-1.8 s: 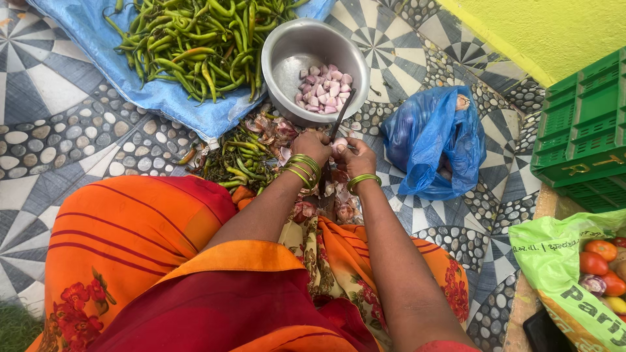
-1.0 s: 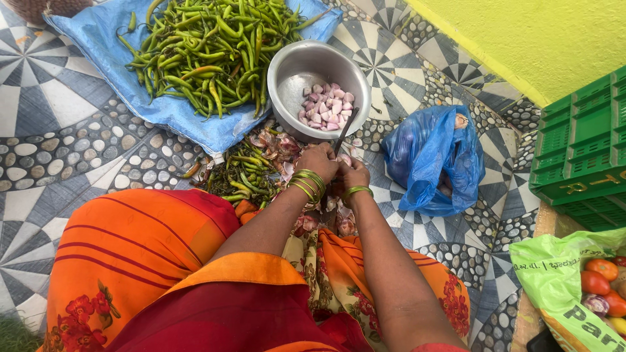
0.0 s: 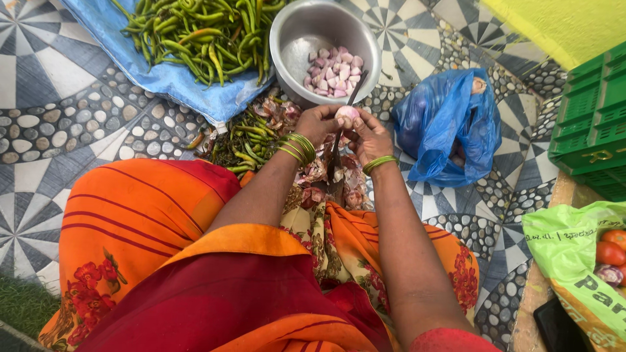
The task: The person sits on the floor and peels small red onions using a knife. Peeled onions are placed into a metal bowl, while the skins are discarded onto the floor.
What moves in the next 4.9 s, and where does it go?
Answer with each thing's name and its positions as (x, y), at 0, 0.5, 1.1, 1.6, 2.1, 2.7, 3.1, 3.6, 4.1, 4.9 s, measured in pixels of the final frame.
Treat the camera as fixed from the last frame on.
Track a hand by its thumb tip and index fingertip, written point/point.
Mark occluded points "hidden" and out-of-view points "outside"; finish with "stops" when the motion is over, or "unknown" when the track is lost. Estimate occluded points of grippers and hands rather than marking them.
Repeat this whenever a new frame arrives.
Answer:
small pale onion: (346, 116) (336, 119) (344, 121) (363, 125) (369, 113) (376, 109) (373, 110) (364, 114) (360, 116) (359, 122)
left hand: (343, 120)/(344, 108) (331, 123)/(331, 125) (332, 122)/(341, 114) (353, 120)/(358, 119) (349, 113)/(351, 111) (353, 118)/(357, 107) (337, 77)/(309, 37) (363, 116)/(362, 105) (355, 116)/(357, 107) (352, 119)/(352, 117)
right hand: (357, 118)/(354, 109) (347, 119)/(346, 117) (358, 130)/(366, 116) (359, 139)/(371, 117) (382, 117)/(366, 114) (385, 117)/(380, 99) (384, 114)/(377, 103) (355, 128)/(368, 104) (354, 128)/(364, 110) (352, 131)/(362, 115)

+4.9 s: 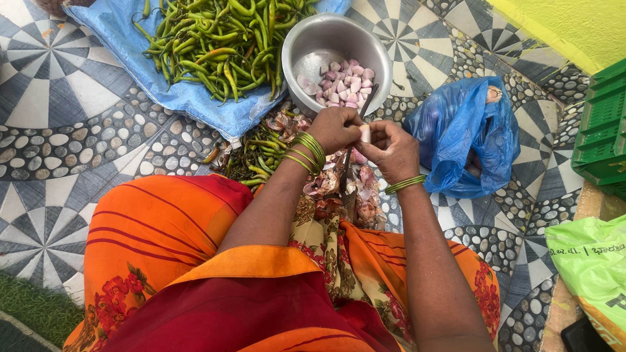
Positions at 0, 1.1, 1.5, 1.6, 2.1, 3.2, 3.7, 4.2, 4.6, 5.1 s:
right hand: (357, 144)/(368, 127) (362, 152)/(372, 127) (359, 157)/(366, 132) (359, 157)/(364, 133) (360, 148)/(366, 126) (366, 143)/(362, 133) (367, 144)/(370, 131) (371, 140)/(376, 123) (357, 146)/(367, 127) (349, 150)/(360, 122)

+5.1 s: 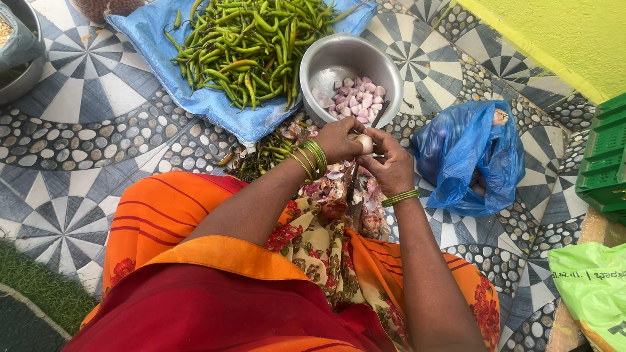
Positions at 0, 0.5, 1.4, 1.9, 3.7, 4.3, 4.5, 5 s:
small pale onion: (364, 144) (365, 143) (366, 136) (364, 144) (360, 99) stops
left hand: (361, 148)/(360, 132) (358, 142)/(355, 136) (362, 140)/(362, 131) (360, 146)/(358, 138) (299, 81)/(294, 78) (301, 81)/(295, 76) (308, 80)/(303, 75) (357, 114)/(358, 121)
right hand: (356, 158)/(367, 132) (360, 151)/(367, 133) (371, 139)/(372, 132) (373, 142)/(370, 139) unknown

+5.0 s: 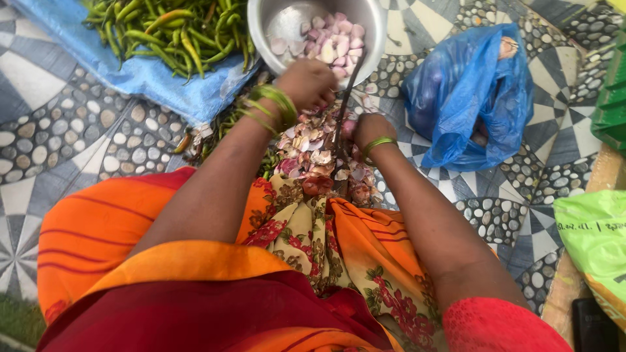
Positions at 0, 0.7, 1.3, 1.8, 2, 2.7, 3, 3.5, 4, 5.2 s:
small pink onion: (349, 129) (350, 96) (340, 94) (333, 126) (338, 115) (345, 106) (345, 108) (334, 124) (351, 107) (340, 123)
left hand: (332, 82)/(335, 90) (345, 117)/(345, 104) (338, 99)/(343, 91) (330, 123)/(332, 126) (332, 123)/(332, 118) (343, 116)/(342, 107) (346, 117)/(342, 109) (332, 113)/(338, 121) (347, 108)/(349, 98) (339, 127)/(340, 121)
right hand: (354, 137)/(362, 133) (348, 115)/(359, 95) (349, 101)/(348, 97) (343, 122)/(342, 125) (348, 119)/(346, 125) (355, 110)/(353, 101) (355, 111)/(360, 104) (351, 116)/(352, 115) (355, 111)/(357, 102) (349, 122)/(348, 124)

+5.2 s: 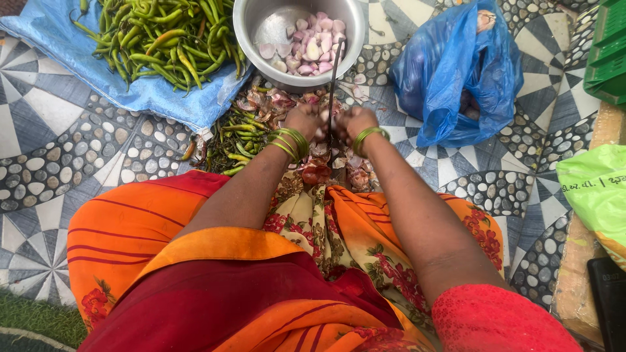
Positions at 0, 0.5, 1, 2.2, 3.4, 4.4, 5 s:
small pink onion: (329, 116) (291, 74) (327, 80) (332, 123) hidden hidden hidden
small brown-skinned onion: hidden hidden hidden hidden hidden (467, 81) (335, 102)
left hand: (327, 119)/(327, 113) (288, 60)/(292, 53) (320, 82)/(319, 74) (327, 126)/(326, 125) (243, 43)/(250, 48) (314, 73)/(315, 74) (324, 100)/(322, 100)
right hand: (336, 113)/(336, 116) (334, 88)/(332, 73) (336, 80)/(331, 80) (341, 121)/(341, 125) (471, 123)/(484, 113) (469, 69)/(471, 69) (343, 88)/(338, 93)

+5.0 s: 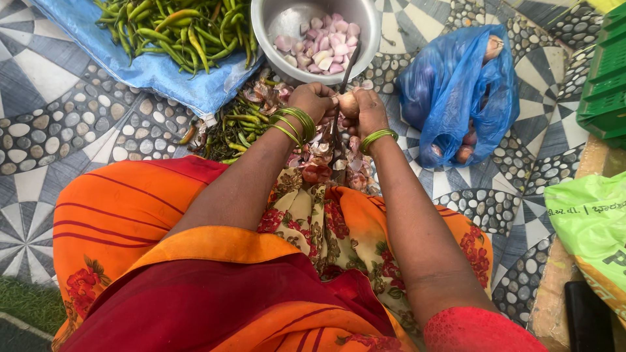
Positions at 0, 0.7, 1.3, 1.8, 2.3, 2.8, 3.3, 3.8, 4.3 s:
small brown-skinned onion: (348, 103) (354, 111) (349, 110) (348, 110) (351, 107) (361, 115) (353, 105) (347, 116) (356, 107)
left hand: (338, 100)/(335, 99) (314, 112)/(311, 109) (340, 107)/(341, 104) (331, 112)/(332, 111) (348, 117)/(342, 114) (356, 116)/(360, 108) (348, 104)/(350, 98) (345, 117)/(345, 110) (349, 100)/(352, 96)
right hand: (359, 90)/(353, 94) (364, 101)/(356, 103) (356, 96)/(354, 103) (350, 98)/(352, 109) (355, 92)/(359, 98) (368, 102)/(366, 108) (347, 126)/(353, 97) (346, 132)/(353, 105) (352, 124)/(363, 98)

